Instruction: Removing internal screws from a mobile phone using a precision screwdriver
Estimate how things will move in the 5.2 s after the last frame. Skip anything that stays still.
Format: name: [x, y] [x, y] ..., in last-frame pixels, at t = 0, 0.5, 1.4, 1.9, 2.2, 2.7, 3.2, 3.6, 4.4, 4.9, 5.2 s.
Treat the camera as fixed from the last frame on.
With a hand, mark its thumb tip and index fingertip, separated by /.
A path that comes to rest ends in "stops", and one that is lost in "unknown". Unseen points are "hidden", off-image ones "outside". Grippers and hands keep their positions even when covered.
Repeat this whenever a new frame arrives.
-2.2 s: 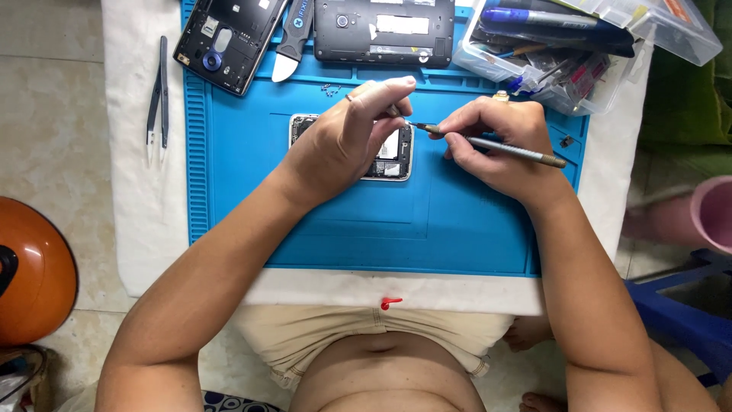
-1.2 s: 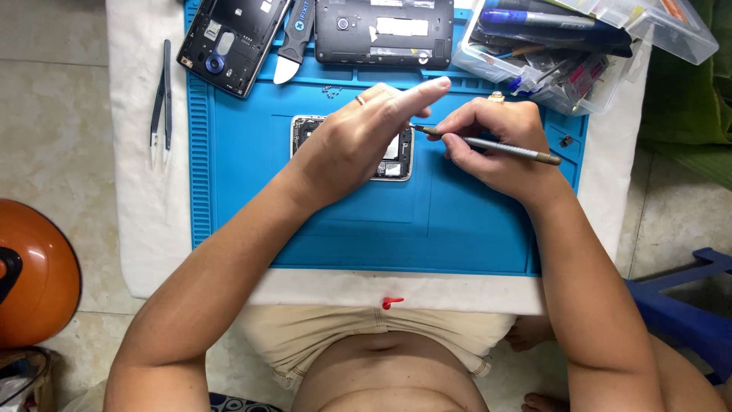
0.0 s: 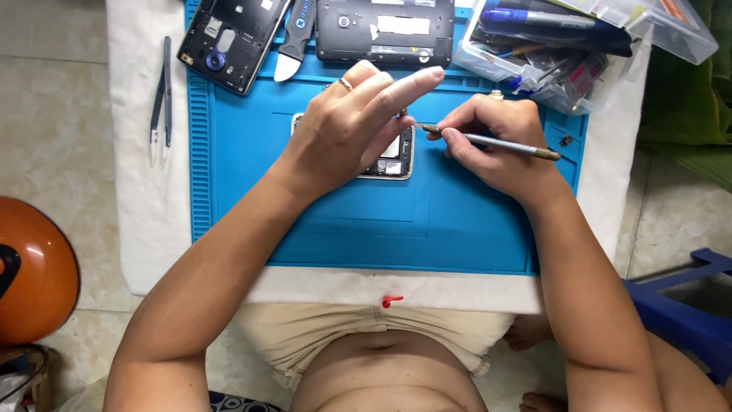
gold precision screwdriver: [404, 111] [402, 105] [400, 103] [399, 103] [398, 101] [398, 105] [396, 100] [394, 91] [399, 102] [399, 106] [392, 98]
metal craft knife: [489, 141] [487, 138] [486, 141] [485, 141] [486, 141] [484, 145] [486, 125] [483, 94] [484, 84] stops
left hand: [412, 115]/[430, 76] [410, 111]/[429, 67] [413, 110]/[423, 72] [407, 110]/[424, 72] [399, 113]/[418, 61] [411, 111]/[421, 71] [408, 109]/[418, 64] [407, 105]/[412, 58] [414, 109]/[424, 66] [417, 113]/[425, 71] [410, 107]/[418, 60]
right hand: [444, 128]/[441, 133] [444, 130]/[441, 132] [441, 134]/[439, 136] [441, 135]/[443, 135] [440, 135]/[446, 134] [439, 140]/[440, 136] [433, 137]/[434, 122] [443, 102]/[423, 117] [445, 91]/[426, 113] stops

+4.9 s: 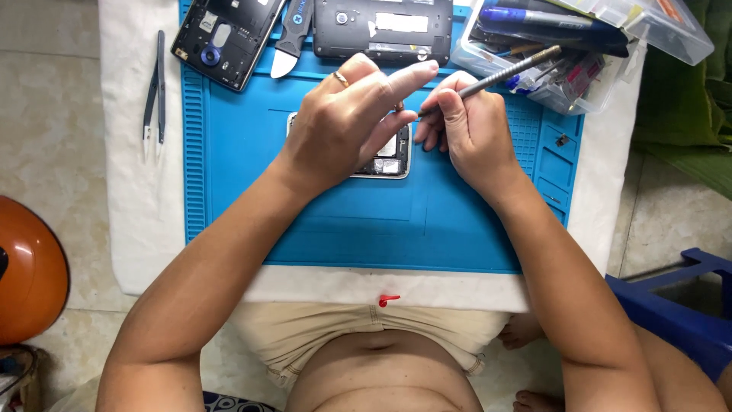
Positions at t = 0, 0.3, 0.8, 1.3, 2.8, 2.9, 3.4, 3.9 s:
gold precision screwdriver: [399, 105] [392, 97] [390, 94] [394, 106] [310, 40] [309, 40] [338, 61] [359, 166]
metal craft knife: [485, 82] [483, 84] [484, 84] [484, 85] [498, 123] [496, 123] [434, 165] [395, 160]
left hand: [417, 112]/[426, 70] [409, 106]/[419, 59] [407, 106]/[415, 56] [410, 116]/[421, 68] [326, 50]/[315, 39] [324, 49]/[315, 41] [332, 75]/[343, 61] [381, 168]/[368, 157]
right hand: [444, 91]/[425, 112] [445, 91]/[427, 112] [444, 89]/[427, 111] [444, 93]/[424, 113] [460, 118]/[440, 118] [458, 119]/[439, 118] [418, 151]/[441, 147] [399, 143]/[420, 146]

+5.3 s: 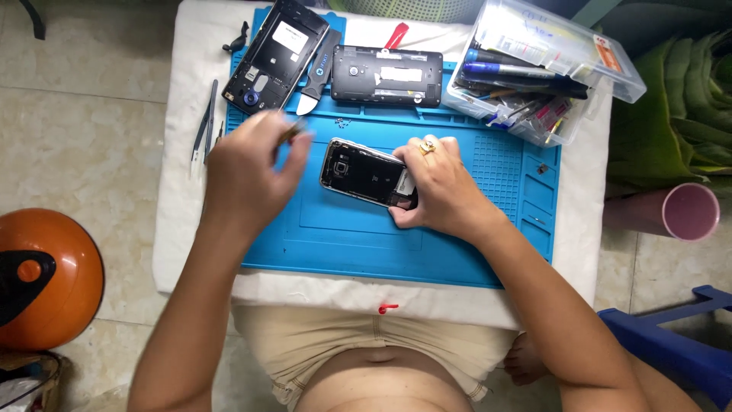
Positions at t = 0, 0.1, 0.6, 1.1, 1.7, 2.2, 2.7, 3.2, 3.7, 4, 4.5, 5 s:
silver-framed opened phone: [375, 176] [377, 173] [391, 136] [387, 144] [387, 139] [377, 149] [373, 131] [280, 73] [265, 62] [263, 60] [303, 77] [290, 73]
black phone with small round camera: [387, 77] [387, 77] [387, 77] [387, 77] [387, 77] [387, 77] [387, 77] [387, 77] [381, 76] [365, 129] [365, 189] [365, 190]
gold precision screwdriver: [288, 134] [322, 104] [347, 103] [341, 107] [343, 109] [321, 96] [331, 112] [229, 56] [204, 58] [203, 57] [239, 58] [231, 62]
red plastic pry tool: [396, 37] [396, 37] [396, 37] [396, 37] [396, 37] [396, 37] [396, 37] [396, 37] [396, 37] [396, 37] [396, 37] [382, 54]
left hand: [307, 134]/[296, 149] [339, 107]/[319, 125] [374, 116]/[365, 94] [377, 124]/[363, 88] [371, 120]/[360, 76] [344, 93]/[339, 67] [370, 119]/[354, 81] [258, 47]/[236, 26] [238, 38]/[216, 20] [231, 37]/[206, 16] [279, 56]/[254, 29] [267, 55]/[240, 34]
right hand: [397, 214]/[394, 161] [397, 208]/[401, 159] [399, 180]/[426, 142] [396, 154]/[394, 135] [403, 150]/[390, 122] [389, 172]/[382, 141] [390, 168]/[387, 122] [377, 122]/[368, 65] [382, 112]/[362, 55] [373, 165]/[357, 114] [359, 209]/[362, 171] [374, 67]/[395, 49]

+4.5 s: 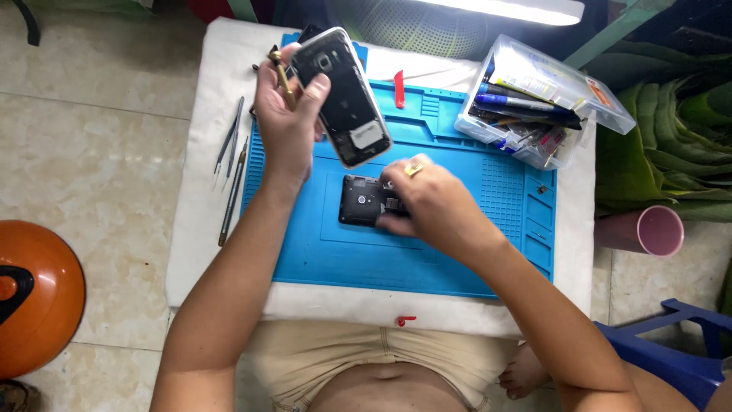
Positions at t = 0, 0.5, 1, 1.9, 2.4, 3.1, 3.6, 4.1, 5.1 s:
silver-framed opened phone: [341, 98] [331, 94] [333, 95] [351, 85] [408, 94] stops
black phone with small round camera: [389, 204] [389, 205] [389, 205] [389, 205] [389, 205] [389, 205] [419, 202] stops
gold precision screwdriver: [282, 78] [276, 81] [279, 80] [302, 91] [288, 85] [307, 82] [379, 118] [389, 135] [389, 158]
red plastic pry tool: [399, 88] [397, 81] [383, 50] hidden hidden hidden hidden hidden hidden
left hand: [321, 79]/[298, 53] [312, 77]/[286, 57] [317, 78]/[289, 56] [339, 89]/[314, 75] [308, 73]/[308, 81] [321, 87]/[331, 91] [393, 143]/[381, 85] [398, 155]/[397, 108] [394, 168]/[400, 143]
right hand: [381, 223]/[387, 186] [389, 93]/[410, 78] [378, 53]/[388, 58] [338, 127]/[360, 42] [409, 122]/[394, 62] [371, 228]/[370, 161] [418, 233]/[401, 166] [400, 229]/[400, 169] [401, 229]/[400, 171]

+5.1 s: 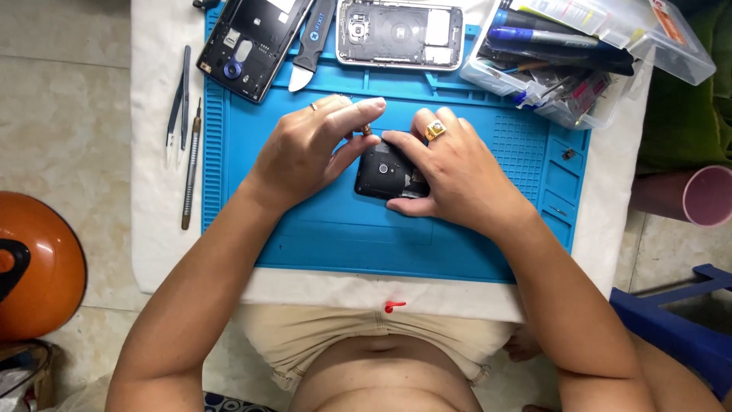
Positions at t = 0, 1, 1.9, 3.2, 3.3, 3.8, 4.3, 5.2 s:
gold precision screwdriver: [366, 126] [365, 117] [301, 79] [363, 123] [366, 128] [376, 135] [375, 136] [348, 111]
left hand: [375, 138]/[377, 108] [366, 131]/[375, 86] [320, 105]/[306, 80] [371, 141]/[373, 98] [372, 141]/[378, 102] [367, 141]/[394, 110] [371, 142]/[392, 109] [369, 138]/[342, 70]

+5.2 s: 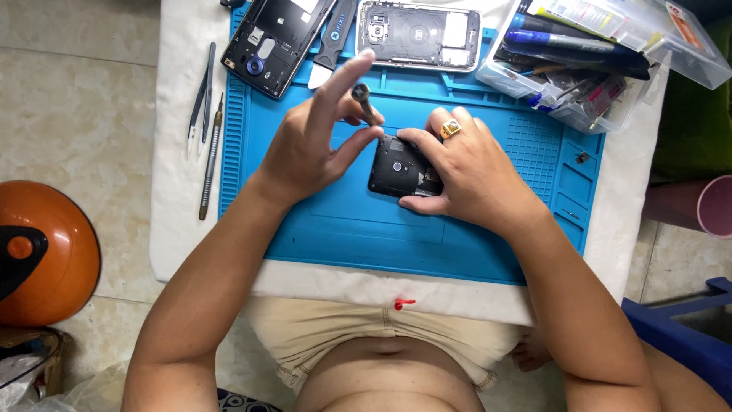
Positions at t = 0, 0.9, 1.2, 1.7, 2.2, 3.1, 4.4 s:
gold precision screwdriver: [366, 106] [384, 120] [387, 130] [384, 125] [383, 126] [388, 133] [385, 132]
left hand: [384, 134]/[362, 65] [385, 139]/[395, 94] [391, 145]/[406, 107] [391, 142]/[395, 99] [389, 141]/[396, 100] [389, 142]/[402, 109] [392, 142]/[398, 105]

